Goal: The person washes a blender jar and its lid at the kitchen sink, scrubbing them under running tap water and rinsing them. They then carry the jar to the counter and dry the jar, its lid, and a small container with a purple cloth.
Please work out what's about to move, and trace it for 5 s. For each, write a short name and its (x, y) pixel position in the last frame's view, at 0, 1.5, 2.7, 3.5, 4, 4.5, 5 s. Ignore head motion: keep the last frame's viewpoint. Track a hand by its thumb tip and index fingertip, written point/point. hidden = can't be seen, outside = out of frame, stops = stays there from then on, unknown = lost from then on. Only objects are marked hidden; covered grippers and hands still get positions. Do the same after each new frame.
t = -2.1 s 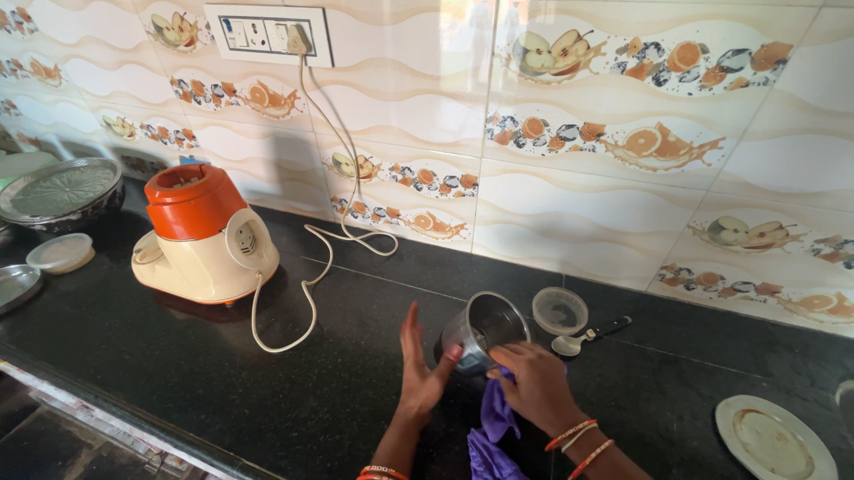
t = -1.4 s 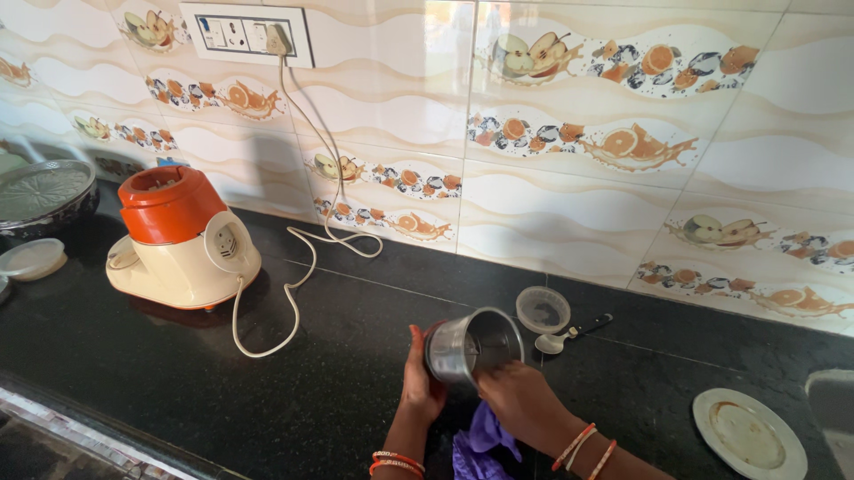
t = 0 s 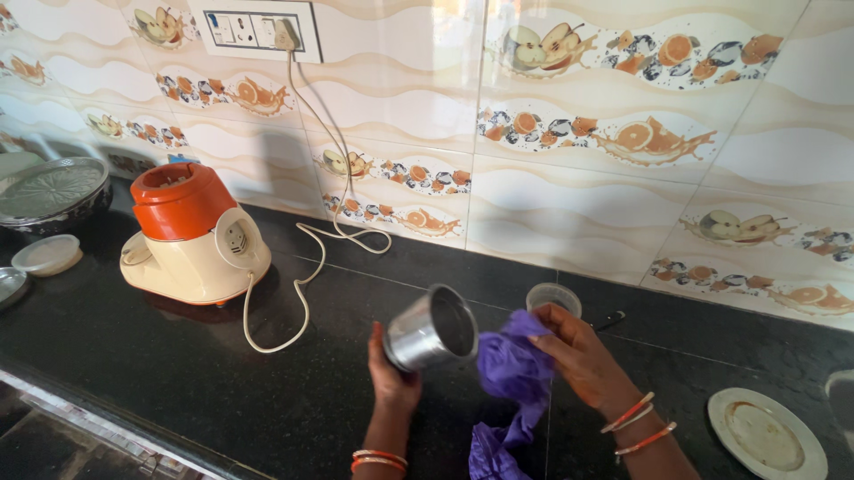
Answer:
steel blender jar: (431, 329) (468, 344) (474, 324) (480, 337) (474, 341) (474, 361) (479, 364)
purple cloth: (514, 380) (494, 431) (489, 411) (507, 434) (502, 434) (515, 395) (499, 443)
left hand: (372, 329)/(402, 322) (413, 315)/(450, 318) (407, 318)/(451, 308) (414, 318)/(457, 317) (422, 321)/(459, 321) (431, 338)/(470, 331) (435, 340)/(473, 335)
right hand: (533, 337)/(523, 325) (477, 401)/(462, 371) (470, 375)/(466, 349) (489, 402)/(472, 366) (501, 386)/(473, 368) (511, 366)/(488, 346) (471, 387)/(471, 371)

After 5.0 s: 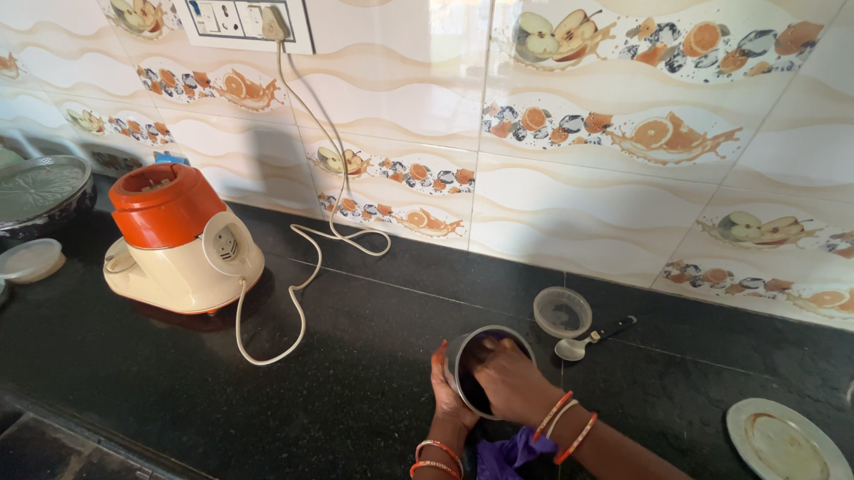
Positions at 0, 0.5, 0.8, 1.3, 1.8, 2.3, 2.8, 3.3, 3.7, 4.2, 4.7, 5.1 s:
purple cloth: (507, 453) (504, 452) (503, 454) (511, 443) (523, 410) (511, 446) (506, 450) (508, 447) (514, 438) (516, 418) (515, 441) (511, 448)
right hand: (477, 395)/(477, 377) (477, 391)/(478, 383) (483, 386)/(487, 370) (487, 380)/(491, 369) (508, 355)/(497, 354) (481, 392)/(487, 386) (489, 398)/(495, 393) (480, 381)/(485, 374) (494, 369)/(501, 371) (504, 347)/(510, 346) (487, 383)/(488, 380) (502, 397)/(507, 396)

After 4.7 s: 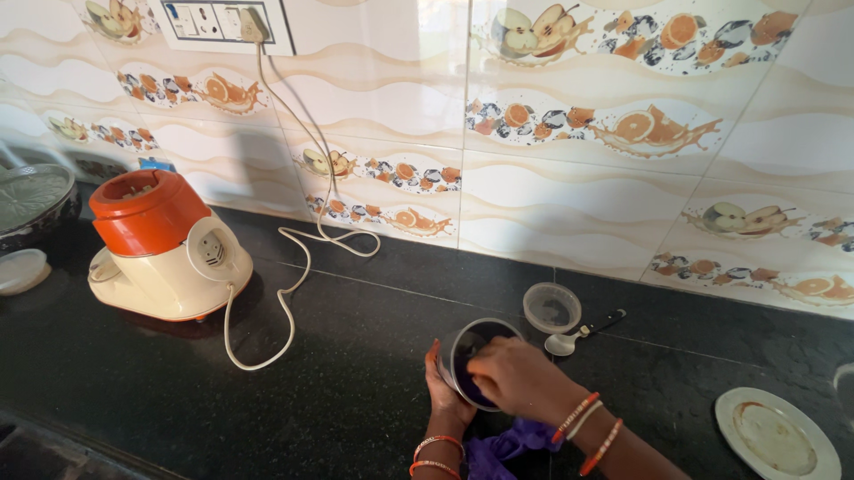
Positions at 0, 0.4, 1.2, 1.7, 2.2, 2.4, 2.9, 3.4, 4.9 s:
steel blender jar: (478, 363) (486, 365) (482, 364) (489, 364) (488, 357) (486, 354) (491, 346) (492, 348) (480, 334)
purple cloth: (510, 441) (506, 448) (507, 446) (521, 442) (521, 436) (521, 433) (518, 427) (522, 437) (515, 402)
left hand: (432, 343)/(469, 337) (438, 340)/(474, 339) (433, 342)/(467, 336) (440, 339)/(471, 336) (438, 339)/(470, 334) (437, 337)/(471, 335) (421, 340)/(467, 331) (429, 330)/(476, 332) (430, 324)/(464, 323)
right hand: (480, 384)/(481, 380) (496, 397)/(501, 396) (478, 403)/(465, 382) (503, 390)/(508, 386) (476, 358)/(464, 347) (490, 397)/(474, 379) (482, 383)/(460, 360) (488, 397)/(477, 382) (511, 382)/(481, 340)

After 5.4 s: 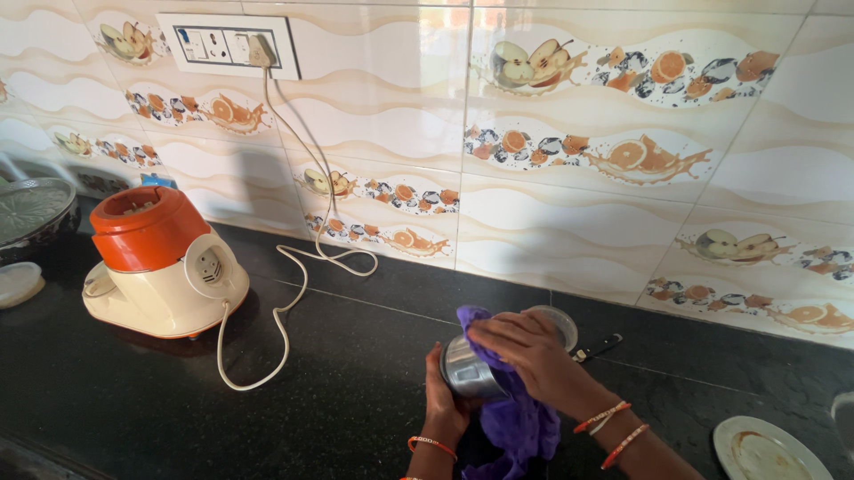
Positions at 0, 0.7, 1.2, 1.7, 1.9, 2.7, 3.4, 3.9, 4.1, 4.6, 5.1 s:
steel blender jar: (476, 365) (476, 353) (465, 336) (473, 326) (483, 331) (468, 319) (532, 332) (528, 332) (530, 339) (535, 337) (510, 351)
purple cloth: (514, 411) (525, 402) (505, 401) (494, 391) (487, 390) (501, 406) (496, 422) (486, 355) (483, 348) (488, 350) (462, 385)
left hand: (436, 346)/(469, 351) (427, 346)/(450, 347) (410, 354)/(438, 338) (423, 352)/(446, 337) (437, 349)/(451, 338) (414, 339)/(445, 326) (479, 406)/(465, 383) (518, 366)/(501, 336) (488, 327)/(486, 313) (503, 361)/(484, 336) (443, 324)/(467, 329)
right hand: (500, 354)/(471, 335) (520, 327)/(521, 316) (532, 345)/(516, 340) (496, 350)/(503, 326) (478, 335)/(474, 305) (525, 355)/(529, 321) (547, 334)/(557, 335) (536, 343)/(532, 345) (534, 354)/(534, 360) (543, 353)/(538, 352) (545, 362)/(532, 359)

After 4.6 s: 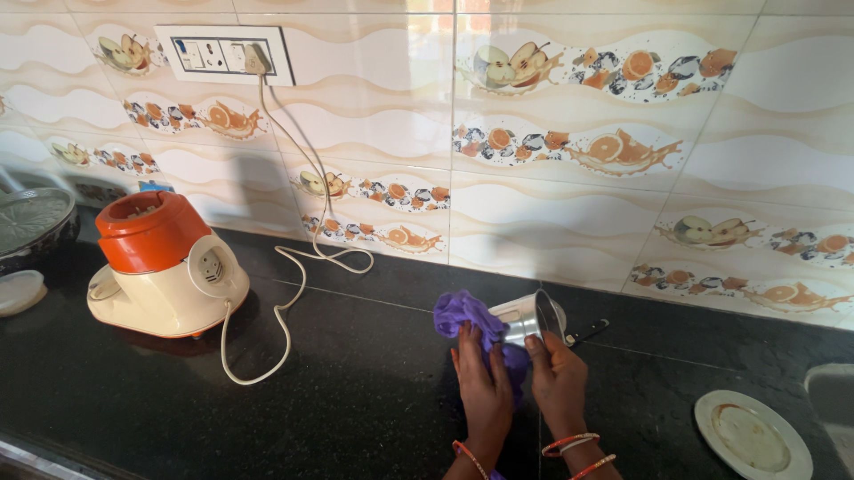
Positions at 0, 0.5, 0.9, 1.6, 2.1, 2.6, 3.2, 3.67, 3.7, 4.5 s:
steel blender jar: (524, 325) (501, 339) (487, 335) (489, 328) (457, 287) (434, 286) stops
purple cloth: (476, 333) (454, 371) (459, 384) (463, 386) (467, 393) (468, 396) (490, 401) (537, 413) (540, 413) (518, 414)
black-handled spoon: (574, 339) (574, 339) (574, 339) (574, 339) (574, 339) (574, 339) (574, 339) (574, 339) (574, 339) (462, 368)
left hand: (493, 346)/(474, 324) (435, 316)/(458, 320) (435, 332)/(457, 331) (437, 338)/(440, 337) (455, 369)/(450, 363) (447, 376)/(441, 359) (473, 346)/(474, 342) (532, 347)/(518, 350) (536, 350)/(521, 353) (424, 333)/(429, 336)
right hand: (530, 338)/(526, 338) (532, 346)/(521, 345) (523, 347)/(514, 344) (531, 319)/(517, 320) (453, 296)/(454, 293) (430, 298)/(429, 290) (490, 366)/(494, 356) (555, 387)/(567, 399) (557, 390)/(570, 401) (524, 363)/(527, 367)

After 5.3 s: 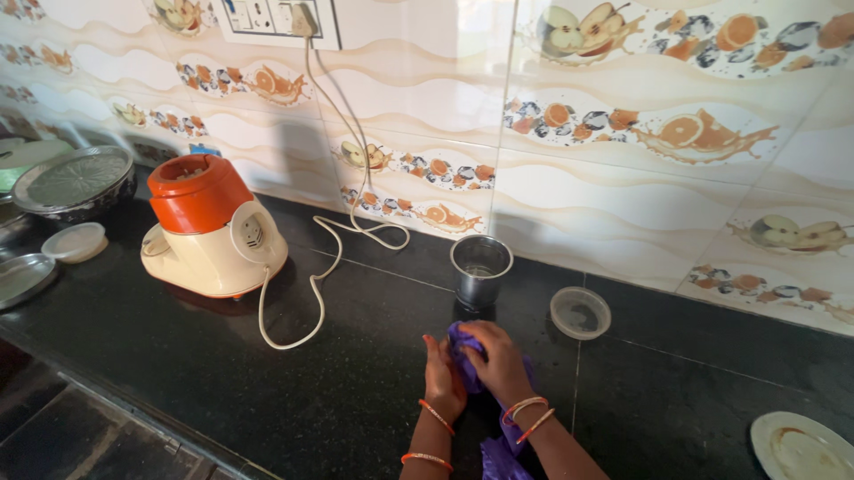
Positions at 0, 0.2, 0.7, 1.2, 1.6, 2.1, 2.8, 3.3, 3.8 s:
purple cloth: (483, 373) (490, 379) (492, 380) (500, 369) (471, 369) (476, 373) (504, 372) (479, 371) (483, 391)
left hand: (426, 335)/(464, 327) (420, 337)/(459, 327) (445, 334)/(460, 328) (443, 331)/(459, 326) (428, 333)/(462, 326) (432, 335)/(460, 325) (438, 314)/(457, 320) (436, 326)/(464, 308) (451, 329)/(454, 312)
right hand: (463, 348)/(463, 325) (459, 366)/(455, 346) (466, 356)/(457, 330) (519, 330)/(531, 327) (461, 351)/(466, 341) (469, 359)/(469, 351) (538, 304)/(530, 318) (459, 347)/(455, 319) (478, 376)/(480, 367)

